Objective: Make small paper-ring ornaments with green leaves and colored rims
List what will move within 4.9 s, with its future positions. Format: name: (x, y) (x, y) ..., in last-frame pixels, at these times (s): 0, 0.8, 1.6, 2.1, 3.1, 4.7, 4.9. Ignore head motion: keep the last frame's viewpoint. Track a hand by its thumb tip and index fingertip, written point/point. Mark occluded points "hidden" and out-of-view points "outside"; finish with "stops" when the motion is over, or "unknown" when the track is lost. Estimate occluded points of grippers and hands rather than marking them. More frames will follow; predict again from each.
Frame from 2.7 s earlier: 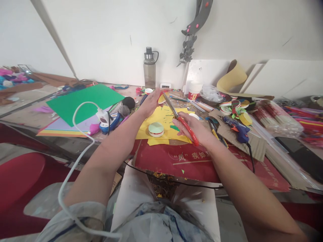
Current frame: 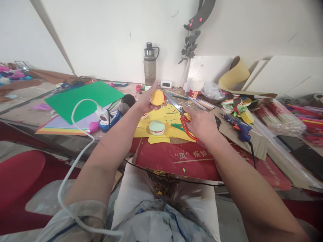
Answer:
scissors with red and yellow handles: (182, 112) (182, 111) (182, 112) (182, 113) (193, 105) hidden (199, 102)
yellow paper-ring ornament with red rim: (157, 98) (158, 100) (157, 99) (157, 99) (162, 101) (171, 96) (173, 93)
left hand: (159, 76)/(166, 95) (161, 77)/(167, 99) (161, 78)/(167, 98) (160, 78)/(167, 98) (166, 86)/(171, 100) (169, 85)/(178, 89) (169, 83)/(177, 85)
right hand: (187, 117)/(183, 109) (187, 118)/(183, 108) (188, 118)/(184, 110) (185, 118)/(180, 111) (182, 110)/(183, 106) unknown

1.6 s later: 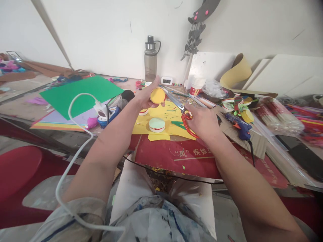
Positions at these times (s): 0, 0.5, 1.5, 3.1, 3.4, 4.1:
scissors with red and yellow handles: (183, 110) (183, 111) (195, 102) hidden (201, 99) (198, 100)
yellow paper-ring ornament with red rim: (157, 95) (158, 96) (163, 97) (172, 93) (174, 90) (179, 93)
left hand: (162, 73)/(168, 95) (161, 73)/(168, 95) (168, 82)/(172, 96) (171, 81)/(179, 86) (170, 79)/(179, 81) (179, 93)/(181, 83)
right hand: (188, 115)/(185, 107) (185, 116)/(181, 108) (184, 107)/(185, 103) unknown

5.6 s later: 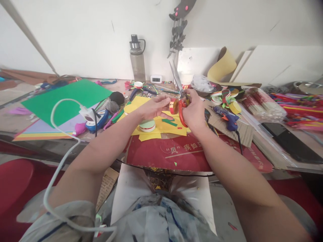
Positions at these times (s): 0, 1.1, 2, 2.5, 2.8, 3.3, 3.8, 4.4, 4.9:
scissors with red and yellow handles: (182, 96) (173, 110) (172, 110) (173, 108) stops
yellow paper-ring ornament with red rim: (173, 106) (156, 90) (157, 89) (158, 90) stops
left hand: (171, 97)/(173, 101) (152, 79)/(160, 76) (152, 79)/(161, 76) (155, 79)/(164, 78) stops
right hand: (175, 102)/(178, 93) (162, 106)/(168, 115) (161, 108)/(170, 116) (160, 106)/(167, 114) (159, 107)/(167, 113) (160, 107)/(165, 113) stops

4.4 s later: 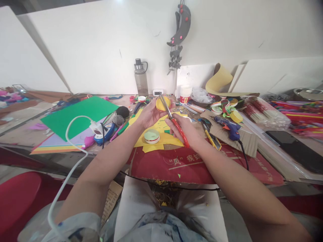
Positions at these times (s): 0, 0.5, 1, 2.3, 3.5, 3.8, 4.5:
left hand: (158, 96)/(165, 92) (158, 95)/(166, 92) (157, 95)/(167, 93) (158, 98)/(162, 95) (159, 103)/(165, 97) stops
right hand: (162, 120)/(166, 123) (162, 120)/(166, 123) (162, 120)/(167, 124) (162, 118)/(174, 129) (164, 120)/(170, 127) (163, 120)/(175, 127) (163, 121)/(174, 129)

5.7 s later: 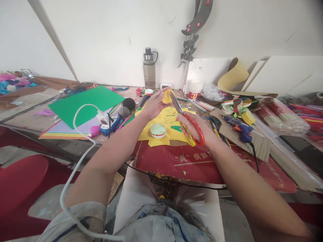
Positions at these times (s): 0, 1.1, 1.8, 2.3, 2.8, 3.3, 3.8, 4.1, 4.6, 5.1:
left hand: (165, 90)/(171, 89) (170, 96)/(175, 91) (171, 95)/(175, 92) (171, 97)/(176, 92) (171, 98)/(176, 92) (164, 89)/(166, 92) (164, 89)/(164, 94) (165, 97)/(165, 93) (169, 97)/(169, 91) (168, 98)/(171, 92)
right hand: (171, 114)/(180, 123) (172, 114)/(178, 124) (173, 114)/(178, 124) (174, 114)/(177, 124) (174, 115)/(178, 124) (175, 113)/(186, 121) (176, 116)/(186, 124) (175, 114)/(179, 121) (176, 111)/(176, 120) (176, 112)/(174, 120)

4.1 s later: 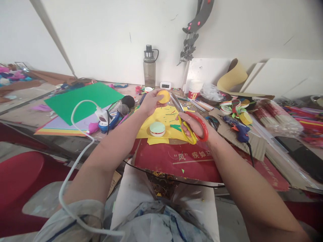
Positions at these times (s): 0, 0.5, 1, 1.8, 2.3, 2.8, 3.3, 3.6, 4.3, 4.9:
right hand: (175, 112)/(178, 120) (176, 109)/(175, 118) (176, 110)/(174, 119) (176, 111)/(175, 119) (176, 108)/(173, 119) (179, 117)/(180, 116) (184, 117)/(182, 114) stops

